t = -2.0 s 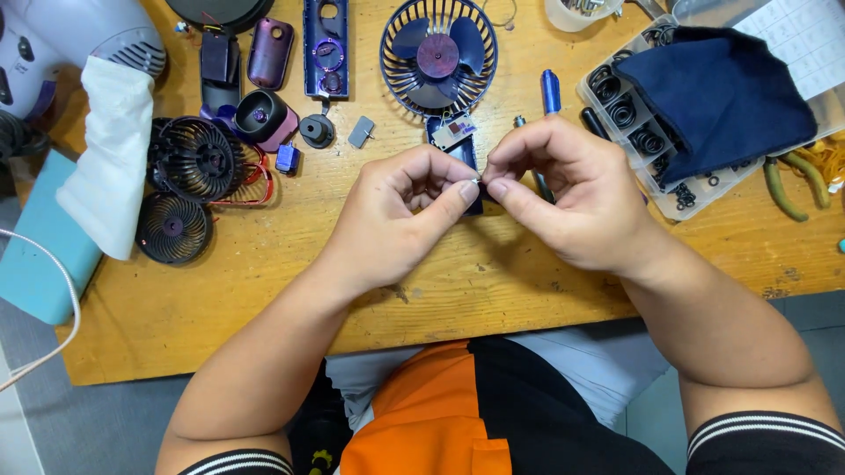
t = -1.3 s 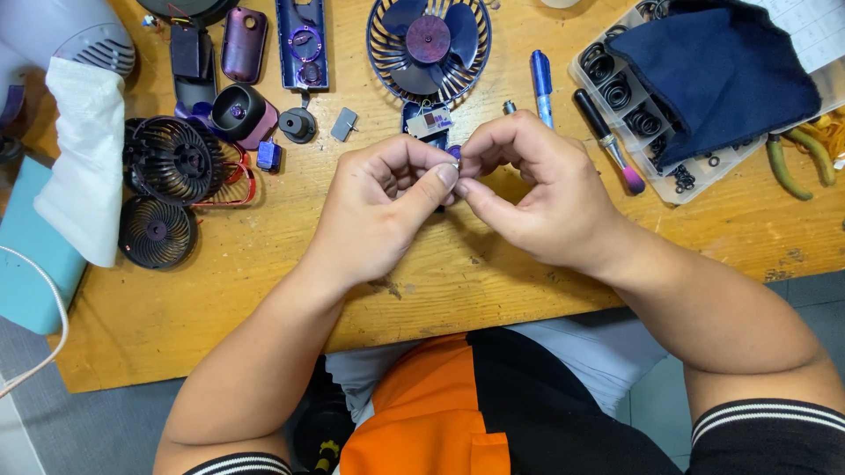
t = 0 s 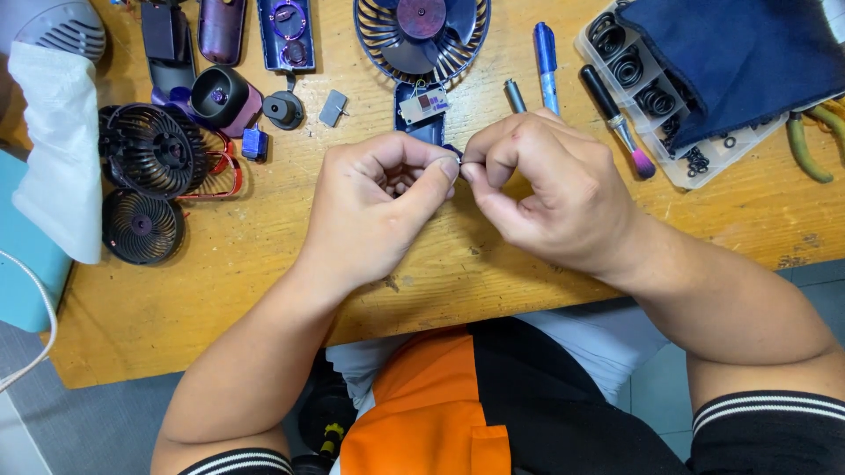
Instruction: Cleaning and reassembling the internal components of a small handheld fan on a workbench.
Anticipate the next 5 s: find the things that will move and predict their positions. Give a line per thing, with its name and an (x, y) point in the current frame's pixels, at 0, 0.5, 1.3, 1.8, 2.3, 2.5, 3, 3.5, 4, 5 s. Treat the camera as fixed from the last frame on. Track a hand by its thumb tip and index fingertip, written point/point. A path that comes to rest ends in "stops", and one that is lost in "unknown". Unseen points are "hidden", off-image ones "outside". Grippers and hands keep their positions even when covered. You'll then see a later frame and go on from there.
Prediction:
purple cylindrical battery with wires: (452, 152) (449, 152) (450, 151) (454, 210) hidden hidden hidden hidden hidden hidden
left hand: (452, 164)/(458, 170) (454, 167)/(457, 174) (450, 163)/(454, 177) (455, 171)/(460, 182) (461, 173)/(458, 183) (463, 180)/(458, 190) (460, 176)/(458, 183) (455, 174)/(453, 184) (459, 177)/(456, 187) (457, 183)/(452, 193)
right hand: (468, 167)/(502, 184) (463, 171)/(505, 197) (459, 180)/(485, 159) (462, 184)/(461, 186) (469, 178)/(473, 181) (469, 182)/(474, 183) (466, 180)/(471, 173) (459, 182)/(467, 175) (467, 186)/(470, 173) (466, 187)/(467, 169)

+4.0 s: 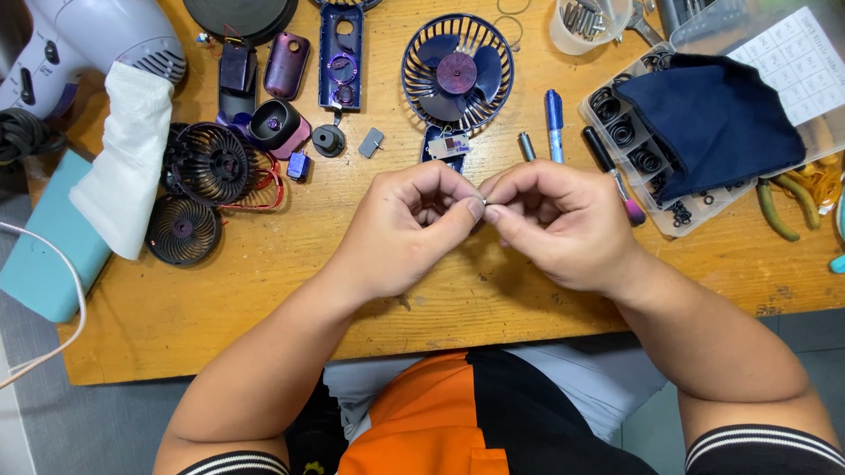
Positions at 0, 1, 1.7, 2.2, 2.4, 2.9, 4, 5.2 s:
small circuit board with grey cover: (449, 146) (449, 146) (449, 147) (444, 116) (448, 124) (468, 188) (471, 194) (475, 193)
navy handheld fan body with blades: (454, 100) (454, 100) (454, 100) (454, 100) (451, 111) (455, 164) (453, 155) (452, 151)
left hand: (480, 205)/(477, 213) (478, 210)/(473, 218) (432, 168)/(432, 137) (425, 129)/(429, 122) (429, 130)/(432, 124) (457, 178)/(466, 170) (463, 181)/(471, 176) (465, 180)/(472, 172)
right hand: (486, 213)/(489, 203) (485, 214)/(487, 199) (501, 190)/(512, 173) (505, 179)/(520, 162) (505, 173)/(524, 159) (493, 194)/(506, 170) (486, 191)/(499, 167) (488, 191)/(497, 166)

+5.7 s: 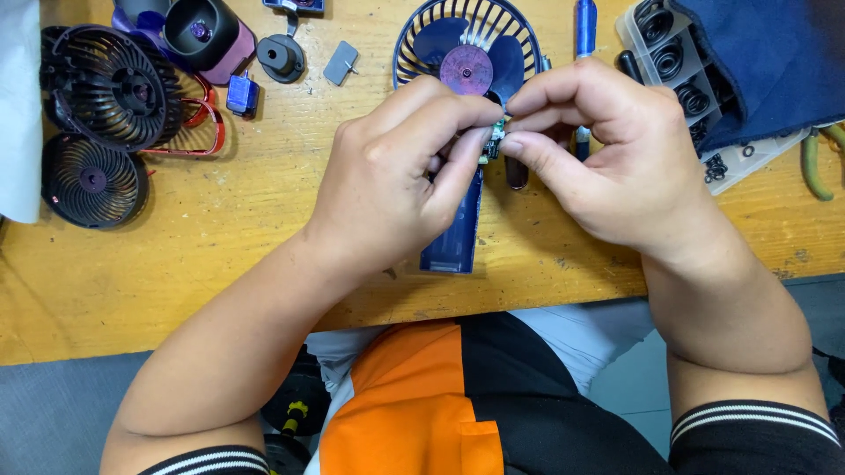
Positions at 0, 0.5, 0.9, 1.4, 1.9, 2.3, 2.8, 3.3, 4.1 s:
purple cylindrical battery with wires: (516, 169) (520, 174) (525, 183) (522, 184) (518, 182) (516, 178) (516, 177) (519, 178) (522, 187)
small circuit board with grey cover: (494, 141) (497, 149) (496, 160) (495, 161) (496, 155) (493, 147) (494, 148) (493, 156) (493, 163)
navy handheld fan body with blades: (465, 87) (465, 92) (471, 99) (469, 99) (473, 95) (474, 92) (475, 89) (482, 105) (482, 105)
left hand: (481, 129)/(496, 116) (484, 138)/(501, 129) (480, 143)/(504, 136) (481, 144)/(502, 137) (487, 139)/(502, 130) (477, 130)/(496, 120) (480, 128)/(496, 119) (481, 136)/(500, 125) (483, 143)/(501, 135)
right hand: (503, 141)/(516, 107) (510, 141)/(518, 74) (509, 151)/(508, 61) (507, 152)/(504, 72) (506, 145)/(533, 115) (498, 138)/(500, 123) (503, 134)/(513, 104) (501, 142)/(519, 108) (502, 149)/(512, 116)

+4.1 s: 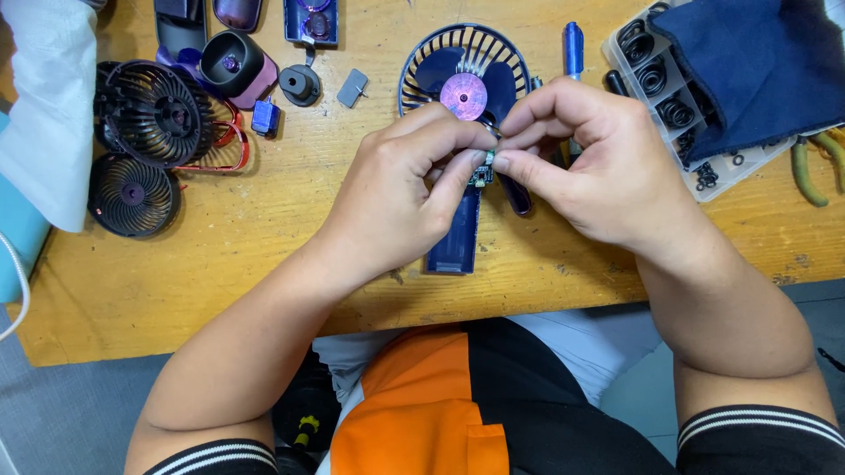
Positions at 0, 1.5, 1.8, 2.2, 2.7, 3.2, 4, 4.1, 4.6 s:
purple cylindrical battery with wires: (515, 193) (513, 182) (530, 194) (532, 189) (534, 151) (520, 154) (531, 175) stops
small circuit board with grey cover: (483, 169) (482, 164) (473, 172) (481, 156) (481, 156) (480, 146) (484, 141) stops
navy handheld fan body with blades: (463, 112) (463, 112) (463, 112) (463, 127) (478, 103) stops
left hand: (477, 153)/(492, 146) (454, 166)/(463, 164) (430, 197)/(407, 211) (472, 214)/(439, 210) (475, 172)/(469, 163) (474, 202)/(452, 205) (454, 160)/(458, 154) (449, 158)/(456, 155) (453, 161)/(455, 167)
right hand: (496, 159)/(504, 129) (506, 202)/(492, 145) (516, 219)/(506, 177) (511, 206)/(508, 175) (505, 182)/(506, 146) (537, 170)/(500, 138) (518, 192)/(495, 140) (517, 190)/(498, 140) (519, 184)/(504, 138)

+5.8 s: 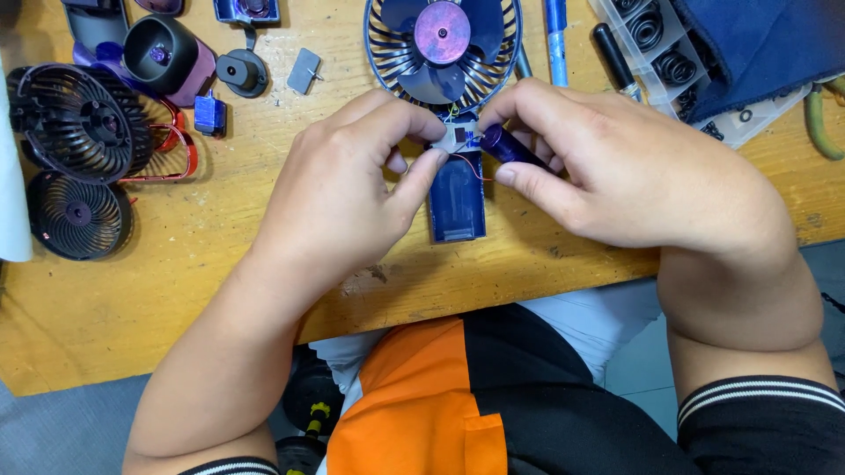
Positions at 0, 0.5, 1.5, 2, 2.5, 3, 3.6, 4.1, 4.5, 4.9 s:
purple cylindrical battery with wires: (514, 152) (510, 170) (505, 170) (511, 158) (511, 160) (488, 197) (503, 163) (498, 172) stops
small circuit board with grey cover: (458, 137) (451, 139) (452, 138) (452, 130) (455, 130) (455, 128) (446, 114) stops
left hand: (441, 158)/(438, 143) (438, 163)/(436, 128) (442, 158)/(437, 126) (429, 165)/(441, 108) (435, 145)/(439, 121) (433, 147)/(433, 128) (430, 151)/(435, 93) (484, 210)/(472, 229) (468, 185)/(443, 225) (462, 181)/(428, 186)
right hand: (506, 175)/(490, 133) (503, 201)/(493, 148) (501, 202)/(493, 139) (507, 189)/(500, 121) (490, 197)/(522, 118) (459, 215)/(498, 179) (499, 162)/(498, 100) (500, 175)/(492, 115) (512, 170)/(488, 115) (512, 178)/(485, 120)

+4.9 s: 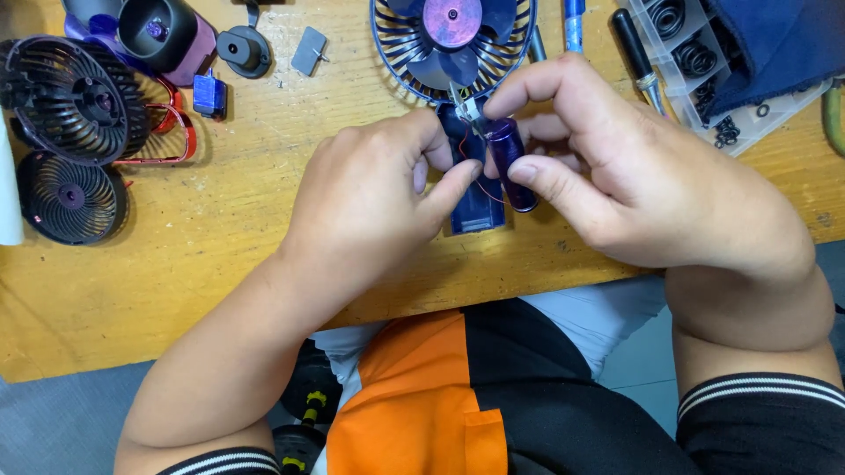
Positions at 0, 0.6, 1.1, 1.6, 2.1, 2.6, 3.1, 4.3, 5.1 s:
purple cylindrical battery with wires: (511, 164) (494, 189) stops
small circuit board with grey cover: (463, 104) (463, 104) (458, 125) (463, 121) (456, 126) (457, 123) (461, 120) (464, 128) (459, 121)
left hand: (470, 170)/(434, 175) (463, 189)/(421, 164) (435, 139)/(454, 98) (447, 151)/(442, 122) (449, 154)/(445, 119) (450, 153)/(445, 117) (448, 141)/(447, 105) (459, 152)/(462, 116) (405, 126)/(378, 145)
right hand: (523, 168)/(497, 107) (491, 215)/(484, 156) (491, 212)/(483, 155) (498, 205)/(492, 158) (495, 190)/(487, 157) (501, 174)/(488, 141) (506, 180)/(501, 129) (476, 135)/(487, 114) (480, 119)/(484, 105)

